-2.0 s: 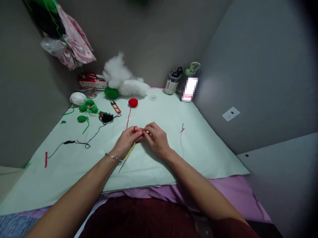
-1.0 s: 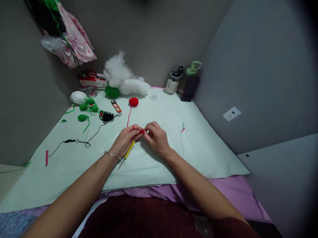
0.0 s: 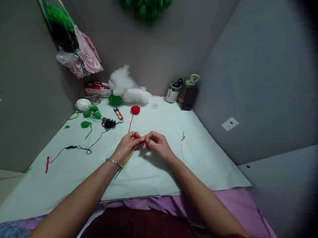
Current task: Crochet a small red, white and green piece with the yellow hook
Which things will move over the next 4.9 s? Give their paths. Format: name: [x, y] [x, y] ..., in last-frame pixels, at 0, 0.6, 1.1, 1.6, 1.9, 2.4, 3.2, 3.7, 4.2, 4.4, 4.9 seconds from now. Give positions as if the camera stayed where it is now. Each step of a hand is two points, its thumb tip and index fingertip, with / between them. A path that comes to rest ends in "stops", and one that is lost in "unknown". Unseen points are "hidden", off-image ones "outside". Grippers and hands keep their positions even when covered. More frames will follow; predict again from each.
small red crochet piece: [142, 140] [139, 138] [139, 137] [138, 138] [136, 139] [138, 140] [138, 140] [138, 140] [138, 139] [139, 140] [148, 150]
yellow crochet hook: [128, 159] [128, 159] [128, 159] [128, 159] [128, 159] [128, 159] [128, 159] [125, 165] [133, 162] [154, 149] [172, 151]
orange thread snips: [118, 114] [118, 114] [118, 114] [118, 114] [115, 111] [131, 107] [145, 139] [156, 137] stops
left hand: [145, 138]/[139, 138] [141, 136]/[135, 135] [140, 136]/[133, 135] [134, 132]/[136, 131] [140, 137]/[134, 137] [140, 137]/[134, 137] [140, 138]/[135, 137] [141, 137]/[134, 136] [140, 137]/[136, 136] [141, 137]/[139, 137] [151, 148]/[157, 147]
right hand: [146, 139]/[146, 142] [150, 138]/[147, 141] [128, 163]/[128, 165] [127, 122]/[126, 124] [113, 114]/[115, 110] [127, 107]/[124, 109] [143, 139]/[142, 141] [134, 155]/[129, 158] [133, 154]/[133, 159] [146, 146]/[141, 147] [167, 147]/[160, 146]

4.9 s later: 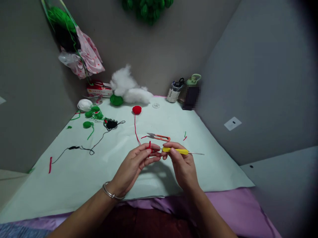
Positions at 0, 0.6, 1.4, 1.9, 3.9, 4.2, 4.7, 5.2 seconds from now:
small red crochet piece: [152, 151] [152, 155] [155, 157] [154, 158] [159, 164] [159, 164] [161, 160] [162, 159]
yellow crochet hook: [175, 151] [172, 157] [175, 167] [175, 167] [179, 166] [179, 166] [180, 161] [180, 157]
white yarn ball: [85, 105] [85, 105] [85, 105] [85, 105] [56, 25] [122, 105] [127, 106] [127, 106]
left hand: [155, 148]/[160, 148] [158, 156]/[157, 145] [157, 157]/[154, 146] [158, 158]/[157, 149] [92, 61]/[93, 69] [123, 100]/[127, 103] [118, 57]/[128, 64] [169, 95]/[177, 108]
right hand: [170, 148]/[164, 146] [161, 155]/[157, 152] [158, 157]/[158, 159] [158, 160]/[158, 160] [159, 160]/[163, 162] [159, 160]/[163, 163] [161, 156]/[164, 158] [161, 155]/[162, 147]

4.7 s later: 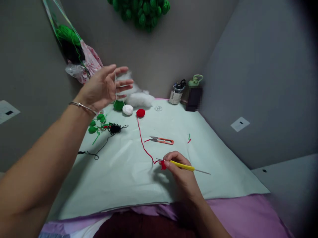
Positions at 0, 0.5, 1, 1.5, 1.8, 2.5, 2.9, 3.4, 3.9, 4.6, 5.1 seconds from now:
small red crochet piece: [163, 165] [163, 165] [158, 183] [163, 182] [157, 193] [159, 185] [162, 176] [166, 170] [162, 174] [162, 169] [161, 173]
yellow crochet hook: [182, 166] [182, 162] [172, 172] [176, 171] [173, 178] [179, 180] [186, 182] [181, 204] [186, 188] [180, 197] [188, 174]
left hand: [117, 67]/[127, 72] [166, 101]/[176, 113] [133, 101]/[138, 107] [138, 141]/[139, 136] [155, 146]/[169, 153] [149, 151]/[152, 149] [162, 160]/[162, 150] [165, 168]/[164, 150] [166, 168]/[165, 155] [164, 166]/[164, 154] [165, 168]/[165, 156]
right hand: [163, 161]/[166, 163] [162, 160]/[164, 151] [154, 179]/[153, 175] [160, 178]/[157, 174] [153, 188]/[151, 183] [156, 179]/[156, 170] [162, 172]/[165, 175] [168, 176]/[162, 171] [164, 176]/[165, 178] [166, 178]/[162, 170] [171, 172]/[167, 169]

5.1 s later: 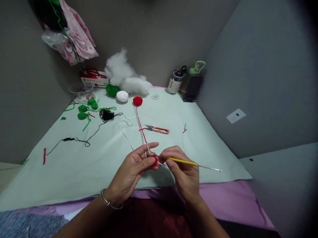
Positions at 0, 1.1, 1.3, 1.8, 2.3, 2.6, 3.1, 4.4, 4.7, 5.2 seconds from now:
yellow crochet hook: [183, 162] [191, 164] [190, 156] [189, 168] [186, 155] [185, 155] [173, 170] [189, 155] [191, 161] [196, 180]
right hand: [165, 159]/[161, 157] [176, 161]/[166, 158] [182, 154]/[172, 155] [170, 160]/[163, 155] [171, 153]/[164, 152] [170, 153]/[165, 152] [156, 160]/[154, 157] [174, 153]/[167, 157] [172, 157]/[164, 160] [170, 166]/[163, 163]

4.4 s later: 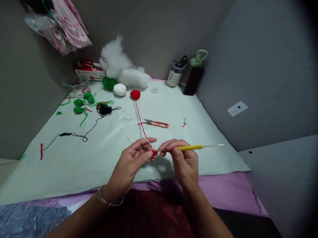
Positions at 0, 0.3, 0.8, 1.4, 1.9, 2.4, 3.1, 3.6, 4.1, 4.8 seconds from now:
small red crochet piece: [155, 153] [154, 153] [156, 152] [155, 154] [152, 152] [157, 154] [157, 156] [162, 164] [161, 163] [158, 158]
yellow crochet hook: [189, 148] [191, 154] [196, 173] [194, 161] [191, 180] [189, 167] [181, 147] [180, 147] [182, 149] [184, 152]
left hand: [155, 150]/[157, 140] [154, 150]/[155, 140] [156, 152]/[155, 141] [155, 151]/[156, 142] [154, 154]/[156, 143] [161, 155]/[155, 139] [154, 148]/[157, 139] [149, 151]/[155, 144] [155, 142]/[162, 133] [154, 148]/[158, 131]
right hand: [173, 147]/[166, 150] [171, 150]/[164, 153] [169, 159]/[161, 156] [173, 155]/[164, 156] [163, 164]/[156, 161] [167, 158]/[162, 155] [167, 150]/[164, 151] [162, 161]/[168, 158] [160, 160]/[166, 159] [161, 155]/[163, 158]

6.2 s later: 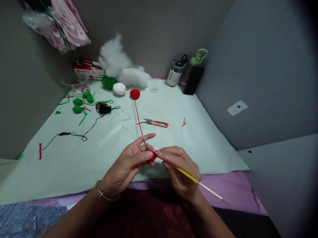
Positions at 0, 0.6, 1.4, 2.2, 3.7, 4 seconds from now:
yellow crochet hook: [187, 175] [193, 152] [192, 154] [193, 154] [196, 163] [188, 150]
left hand: [156, 150]/[156, 134] [157, 154]/[156, 135] [155, 147]/[157, 138] [158, 154]/[159, 142] [158, 153]/[158, 141] [159, 152]/[158, 135]
right hand: [164, 163]/[159, 154] [179, 153]/[173, 154] [177, 152]/[173, 150] [177, 153]/[170, 153] [176, 157]/[169, 154] [178, 150]/[171, 150]

